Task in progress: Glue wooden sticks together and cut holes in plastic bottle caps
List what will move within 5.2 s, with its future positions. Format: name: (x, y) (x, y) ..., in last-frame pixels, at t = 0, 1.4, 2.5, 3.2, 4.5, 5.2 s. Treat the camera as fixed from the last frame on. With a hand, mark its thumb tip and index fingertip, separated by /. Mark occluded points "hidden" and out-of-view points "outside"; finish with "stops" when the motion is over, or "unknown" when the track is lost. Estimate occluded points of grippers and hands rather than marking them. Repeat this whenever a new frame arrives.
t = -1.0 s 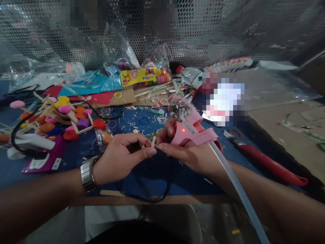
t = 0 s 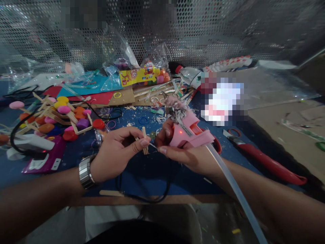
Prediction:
pink hot glue gun: (187, 129) (198, 117) hidden (193, 127) (188, 135) (183, 138)
glued wooden stick bundle: (145, 136) (136, 128) (149, 145) (139, 139) (146, 141) (146, 143)
single thin wooden stick: (153, 145) (163, 133) hidden (157, 133) (156, 130) (154, 137)
left hand: (156, 140)/(146, 142) (139, 127)/(143, 129) (160, 146)/(151, 155) (149, 139)/(148, 123) (150, 142)/(141, 139) (150, 144)/(142, 141)
right hand: (157, 150)/(170, 138) (166, 128)/(177, 123) unknown

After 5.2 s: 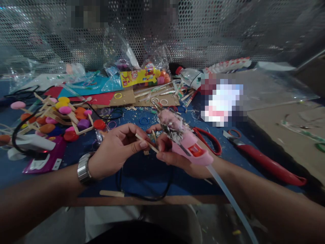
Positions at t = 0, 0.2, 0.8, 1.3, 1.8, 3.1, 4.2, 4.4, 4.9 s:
pink hot glue gun: (184, 139) (184, 137) (185, 137) (186, 137) (188, 125) (158, 168) (165, 144) (170, 132) (192, 121)
glued wooden stick bundle: (147, 143) (147, 143) (147, 144) (148, 143) (143, 135) (122, 115) (127, 121) (130, 124) (137, 131)
single thin wooden stick: (155, 138) (157, 140) (154, 136) (160, 142) (166, 149) stops
left hand: (151, 145)/(143, 141) (150, 144)/(142, 141) (151, 144)/(143, 141) (151, 144)/(144, 142) (149, 133)/(141, 131) (123, 111)/(111, 112) (137, 120)/(125, 113) (141, 129)/(127, 114) (146, 141)/(141, 122)
right hand: (155, 155)/(161, 155) (156, 157)/(163, 152) (158, 153)/(160, 152) (158, 152)/(164, 153) (161, 132)/(165, 137) (153, 174)/(158, 170) (160, 155)/(165, 154) (163, 147)/(168, 144) (184, 135)/(174, 123)

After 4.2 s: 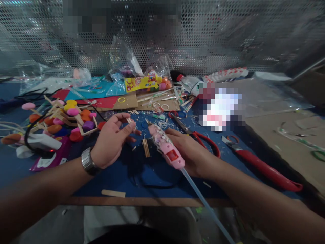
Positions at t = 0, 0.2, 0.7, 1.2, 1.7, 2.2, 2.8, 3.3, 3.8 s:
pink hot glue gun: (167, 146) (172, 135) (192, 125) (182, 133) (179, 133) (176, 134) (200, 127) (192, 145) (189, 148)
glued wooden stick bundle: (131, 123) (134, 126) (140, 133) (154, 150) (156, 147) (156, 148) (143, 132) (142, 137) (142, 138)
left hand: (141, 123)/(129, 116) (144, 131)/(132, 117) (149, 143)/(144, 125) (162, 165)/(157, 142) (163, 163)/(157, 135) (161, 161)/(155, 140) (149, 149)/(142, 121) (150, 159)/(143, 126) (149, 160)/(143, 126)
right hand: (161, 157)/(166, 156) (164, 150)/(170, 147) (185, 138)/(175, 127) (155, 151)/(161, 137) (152, 150)/(158, 142) (154, 150)/(156, 145) (191, 126)/(186, 134) (174, 157)/(160, 142) (177, 163)/(164, 147)

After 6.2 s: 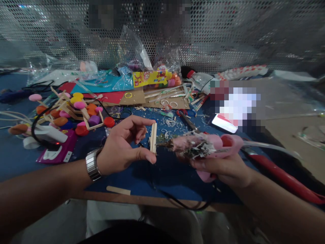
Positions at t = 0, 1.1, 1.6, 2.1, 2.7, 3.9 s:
pink hot glue gun: (206, 148) (207, 148) (207, 147) (207, 145) (207, 144) (207, 140)
glued wooden stick bundle: (153, 138) (154, 140) (154, 141) (155, 142) (155, 143) (155, 145)
left hand: (159, 164)/(154, 125) (159, 170)/(156, 126) (160, 170)/(156, 126) (162, 173)/(157, 127) (161, 174)/(157, 128) (159, 178)/(157, 130)
right hand: (186, 165)/(175, 143) (189, 163)/(176, 144) (190, 161)/(176, 142) (191, 159)/(173, 140) (189, 156)/(173, 138) (190, 152)/(173, 134)

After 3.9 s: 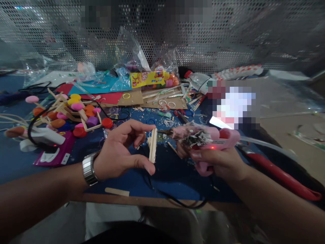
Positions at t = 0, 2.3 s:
pink hot glue gun: (204, 140) (206, 131)
glued wooden stick bundle: (153, 146) (150, 137)
left hand: (157, 179)/(155, 131) (159, 161)/(150, 124)
right hand: (187, 152)/(171, 135) (178, 155)/(171, 125)

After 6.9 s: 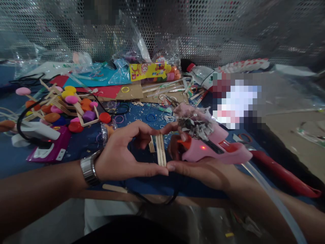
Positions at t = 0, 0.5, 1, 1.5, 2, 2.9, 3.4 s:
pink hot glue gun: hidden hidden (207, 138) (208, 137) (208, 137) (192, 128) (193, 128)
glued wooden stick bundle: (160, 150) (160, 150) (161, 149) (161, 149) (162, 155) (163, 143) (163, 144)
single thin wooden stick: (164, 150) (163, 149) (164, 149) (164, 150) (165, 157) (165, 143) (165, 145)
left hand: (171, 176)/(154, 140) (170, 176)/(153, 140) (170, 175)/(157, 138) (167, 166)/(164, 143) (170, 175)/(166, 148) (168, 159)/(160, 129) (168, 163)/(161, 132)

